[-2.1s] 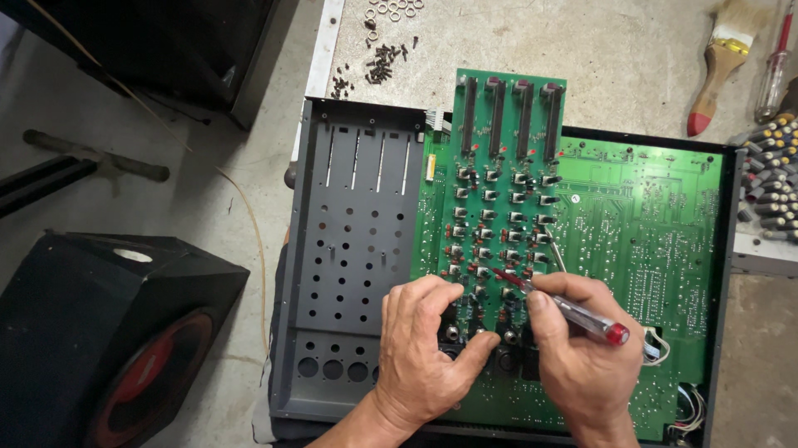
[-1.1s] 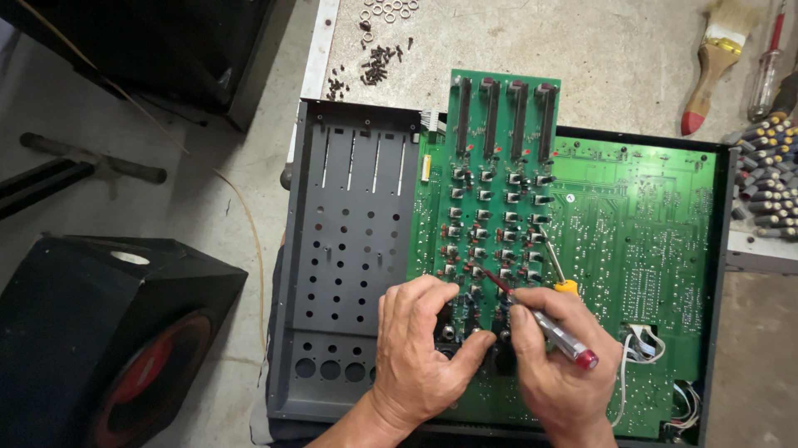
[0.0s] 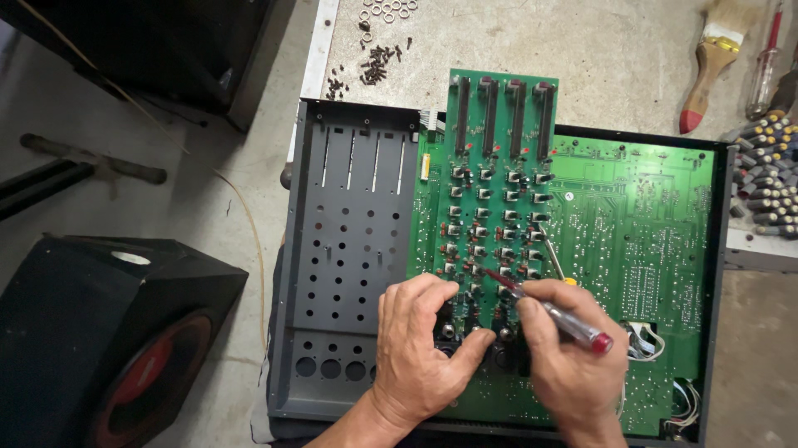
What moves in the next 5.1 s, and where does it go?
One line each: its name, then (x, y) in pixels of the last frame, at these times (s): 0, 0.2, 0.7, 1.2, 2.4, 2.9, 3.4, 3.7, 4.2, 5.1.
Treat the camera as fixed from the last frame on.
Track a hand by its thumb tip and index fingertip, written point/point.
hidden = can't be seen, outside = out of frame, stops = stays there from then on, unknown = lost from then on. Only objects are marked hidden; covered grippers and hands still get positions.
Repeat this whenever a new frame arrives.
clear tester screwdriver with red cap: (544, 309) (575, 308) (592, 296) (567, 282) (547, 282) (574, 271) (583, 281) (558, 273) (550, 265) (547, 263)
right hand: (529, 304)/(533, 286) (558, 301)/(562, 284) (581, 292)/(581, 273) (545, 279)/(542, 266) (525, 280)/(524, 265) (552, 268)/(552, 256) (559, 278)/(552, 260) (526, 270)/(522, 260) (519, 265)/(518, 254) (516, 261)/(519, 252)

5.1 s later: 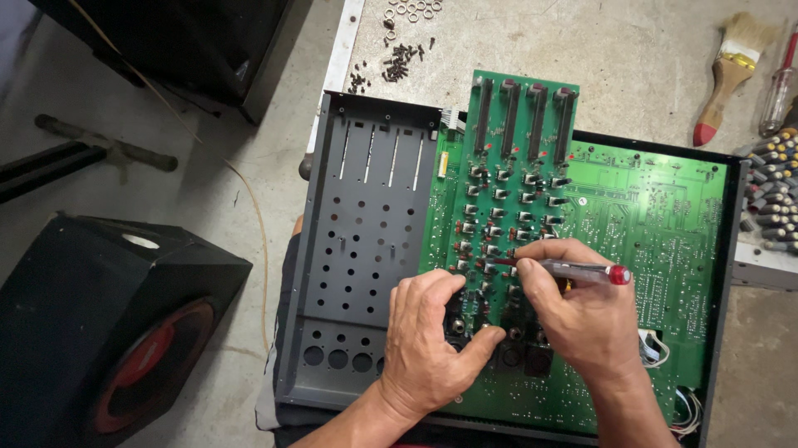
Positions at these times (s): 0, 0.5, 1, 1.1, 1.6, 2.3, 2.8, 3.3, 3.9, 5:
clear tester screwdriver with red cap: (555, 268) (574, 301) (540, 343) (539, 338) (532, 336) (530, 333) (523, 340) (507, 343) (485, 345) (533, 321)
left hand: (497, 334)/(460, 277) (495, 333)/(457, 277) (492, 332)/(459, 278) (493, 333)/(458, 278) (497, 335)/(456, 279) (497, 334)/(483, 297) (493, 331)/(485, 295) (491, 330)/(482, 290) (481, 327)/(478, 287) (491, 329)/(489, 290)
right hand: (524, 263)/(527, 255) (546, 291)/(556, 275) (511, 324)/(522, 312) (509, 322)/(521, 310) (509, 326)/(523, 309) (512, 325)/(523, 308) (507, 326)/(519, 312) (492, 334)/(503, 316) (470, 341)/(473, 312) (512, 309)/(522, 293)

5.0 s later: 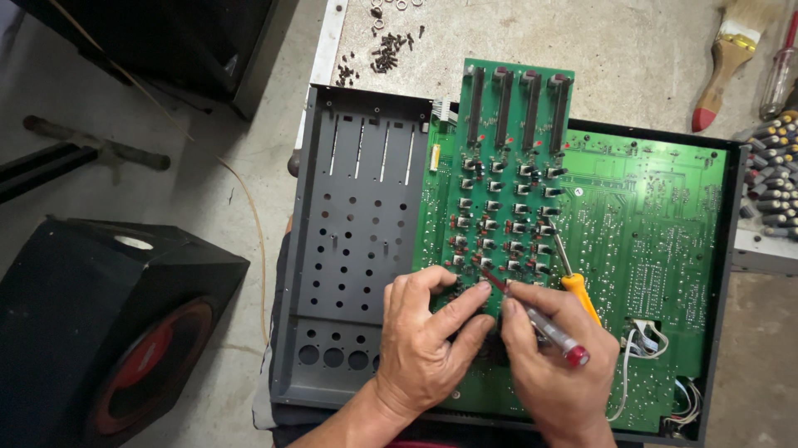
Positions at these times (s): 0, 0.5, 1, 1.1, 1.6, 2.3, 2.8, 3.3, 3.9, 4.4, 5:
clear tester screwdriver with red cap: (531, 314) (535, 301) (552, 315) (555, 320) (536, 307) (531, 298) (540, 290) (539, 267) (529, 298) (533, 291) (532, 290)
right hand: (510, 302)/(520, 286) (511, 292)/(521, 277) (530, 302)/(538, 287) (533, 307)/(542, 293) (514, 302)/(527, 285) (513, 290)/(525, 278) (519, 281)/(528, 270) (518, 258)/(523, 252) (509, 290)/(520, 277) (510, 283)/(522, 270) (509, 279)/(522, 267)

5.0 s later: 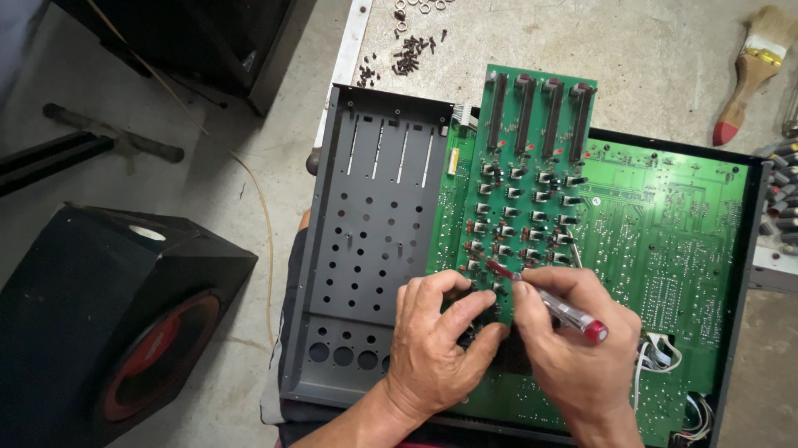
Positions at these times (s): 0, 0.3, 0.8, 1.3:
clear tester screwdriver with red cap: (544, 297) (535, 293) (567, 300) (558, 282)
right hand: (521, 285)/(533, 275) (511, 280)/(523, 273) (549, 288)/(555, 279) (539, 274)/(542, 266)

